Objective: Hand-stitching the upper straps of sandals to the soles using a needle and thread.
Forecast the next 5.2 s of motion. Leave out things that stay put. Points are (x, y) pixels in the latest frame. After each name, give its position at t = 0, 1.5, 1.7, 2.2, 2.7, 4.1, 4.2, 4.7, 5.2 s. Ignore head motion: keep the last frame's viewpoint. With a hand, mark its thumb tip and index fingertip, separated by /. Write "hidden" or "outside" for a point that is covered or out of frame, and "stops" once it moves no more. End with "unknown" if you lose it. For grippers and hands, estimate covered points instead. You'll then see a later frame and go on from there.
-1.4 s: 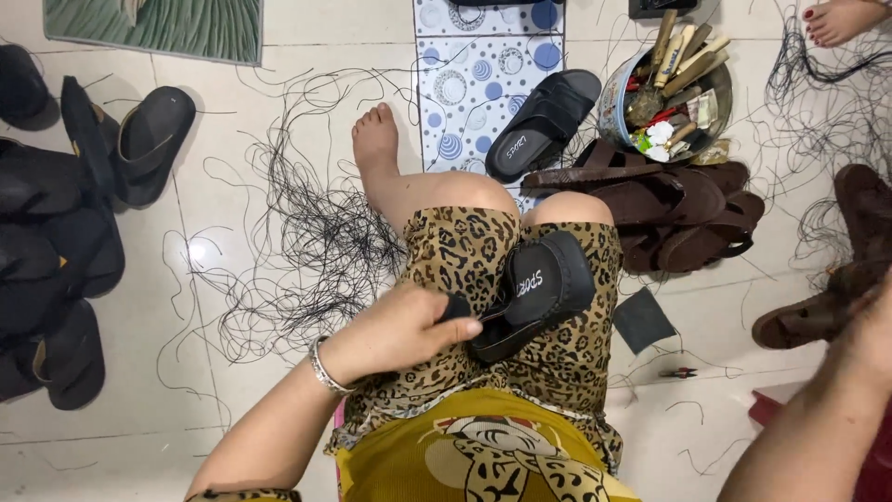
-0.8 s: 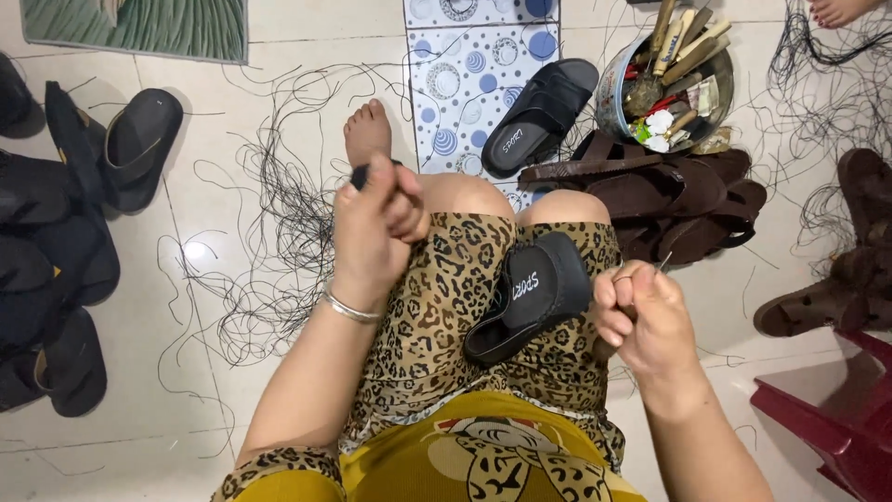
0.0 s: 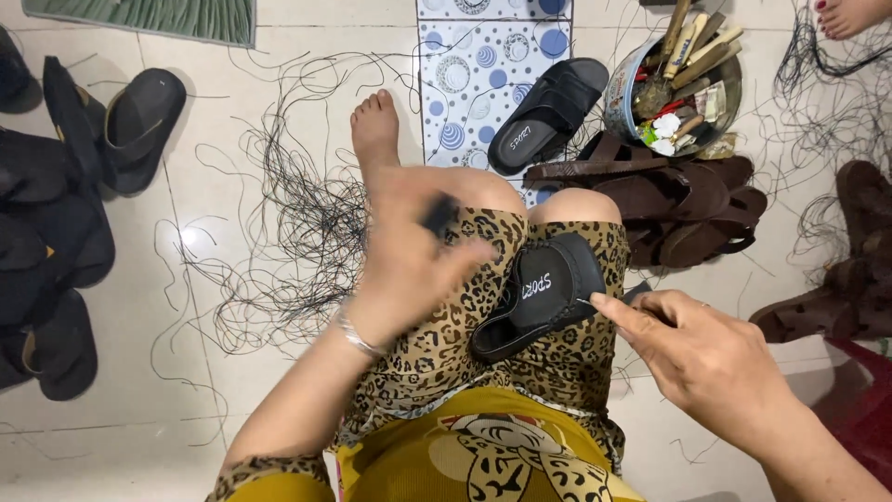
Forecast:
black SPORT slide sandal: (538, 296) (557, 281) (535, 288) (539, 289) (536, 293) (537, 293) (537, 293) (561, 278) (556, 274)
wooden-handled stitching awl: (627, 307) (635, 361) (639, 385) (649, 363) hidden (625, 316) (625, 316) (590, 298) (645, 308)
black stitching thread: hidden hidden (564, 332) (613, 327) (510, 304) hidden hidden (562, 296) (590, 311)
left hand: (474, 242)/(460, 195) (551, 288)/(573, 254) (514, 251)/(528, 228) (506, 259)/(521, 243) (488, 315)/(457, 316) (402, 195)/(386, 185) (513, 260)/(487, 210) (561, 313)/(554, 250) (547, 300)/(561, 286)
right hand: (642, 338)/(601, 298) (644, 329)/(624, 338) (620, 385)/(619, 385) (635, 353)/(610, 360) (864, 277)/(849, 263) (641, 338)/(605, 305) (644, 338)/(603, 305) (597, 310)/(593, 277) (657, 337)/(625, 294)

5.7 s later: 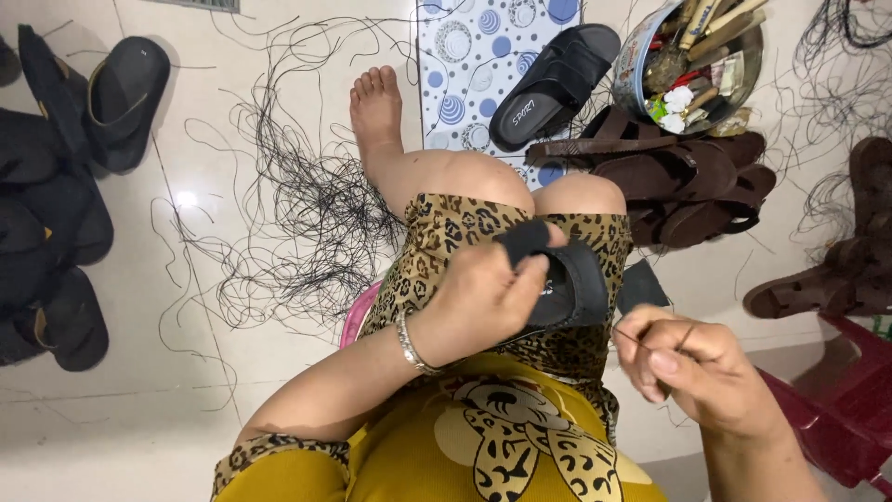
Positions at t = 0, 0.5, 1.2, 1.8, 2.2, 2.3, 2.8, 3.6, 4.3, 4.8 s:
black SPORT slide sandal: (564, 289) (541, 291) (538, 297) (538, 297) (569, 288) (570, 287) (559, 277) (549, 289) (561, 269) (534, 296)
wooden-handled stitching awl: (666, 365) (658, 350) (648, 331) (629, 317) (648, 317) (611, 310) (608, 312) (775, 409) (615, 336) (643, 338)
black stitching thread: (624, 335) (518, 319) hidden hidden hidden (564, 305) (568, 304) (567, 313) (567, 321) (495, 312)
left hand: (538, 265)/(558, 246) (488, 304)/(475, 316) (393, 164)/(419, 196) (388, 207)/(370, 164) (567, 335)/(550, 280) (566, 333)/(558, 271) (537, 348)/(556, 328) (527, 269)/(541, 239) (569, 345)/(589, 306) (482, 330)/(478, 336)
right hand: (655, 354)/(644, 379) (834, 268)/(850, 267) (665, 282)/(666, 323) (645, 338)/(613, 311) (662, 353)/(612, 298) (630, 336)/(618, 295) (614, 322)/(617, 295) (785, 404)/(768, 440) (587, 344)/(571, 320) (840, 241)/(870, 216)

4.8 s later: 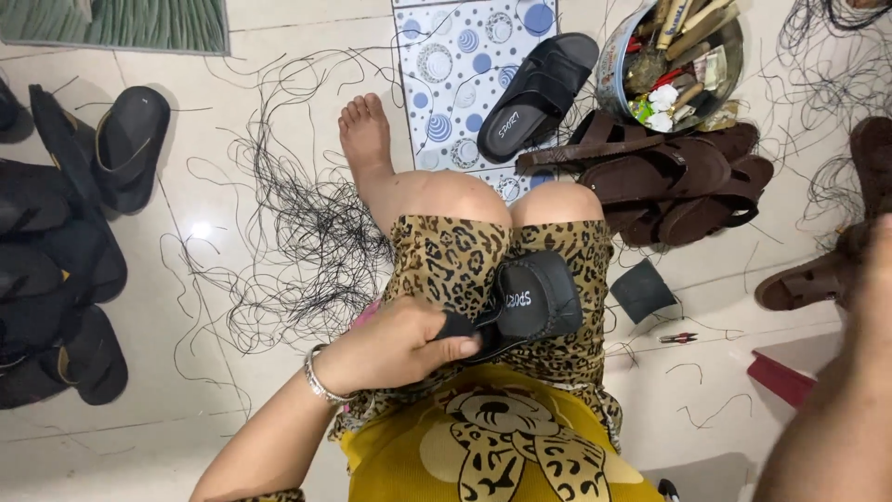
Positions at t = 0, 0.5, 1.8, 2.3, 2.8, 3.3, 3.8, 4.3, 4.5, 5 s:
black SPORT slide sandal: (524, 303) (528, 312) (605, 302) (548, 265) (564, 279) (571, 272) (568, 272) (552, 262) (556, 272) (548, 287)
wooden-handled stitching awl: (635, 340) (665, 341) (753, 347) (631, 341) (618, 321) (641, 323) (600, 302) (577, 308) (690, 346) (652, 379)
black stitching thread: (491, 321) hidden (360, 384) hidden hidden hidden hidden hidden hidden (608, 358)
left hand: (474, 340)/(471, 346) (342, 187)/(380, 218) (295, 385)/(334, 413) (251, 283)/(249, 285) (545, 333)/(552, 239) (550, 318)/(561, 237) (557, 316)/(550, 271) (540, 324)/(557, 300) (537, 303)/(556, 266) (523, 309)/(529, 269)
right hand: (847, 228)/(877, 201) (633, 297)/(622, 337) (716, 335)/(788, 247) (594, 319)/(650, 266) (627, 339)/(599, 308) (645, 347)/(608, 299) (596, 311)/(604, 287) (608, 326)/(595, 293) (706, 356)/(675, 306) (624, 374)/(602, 373)

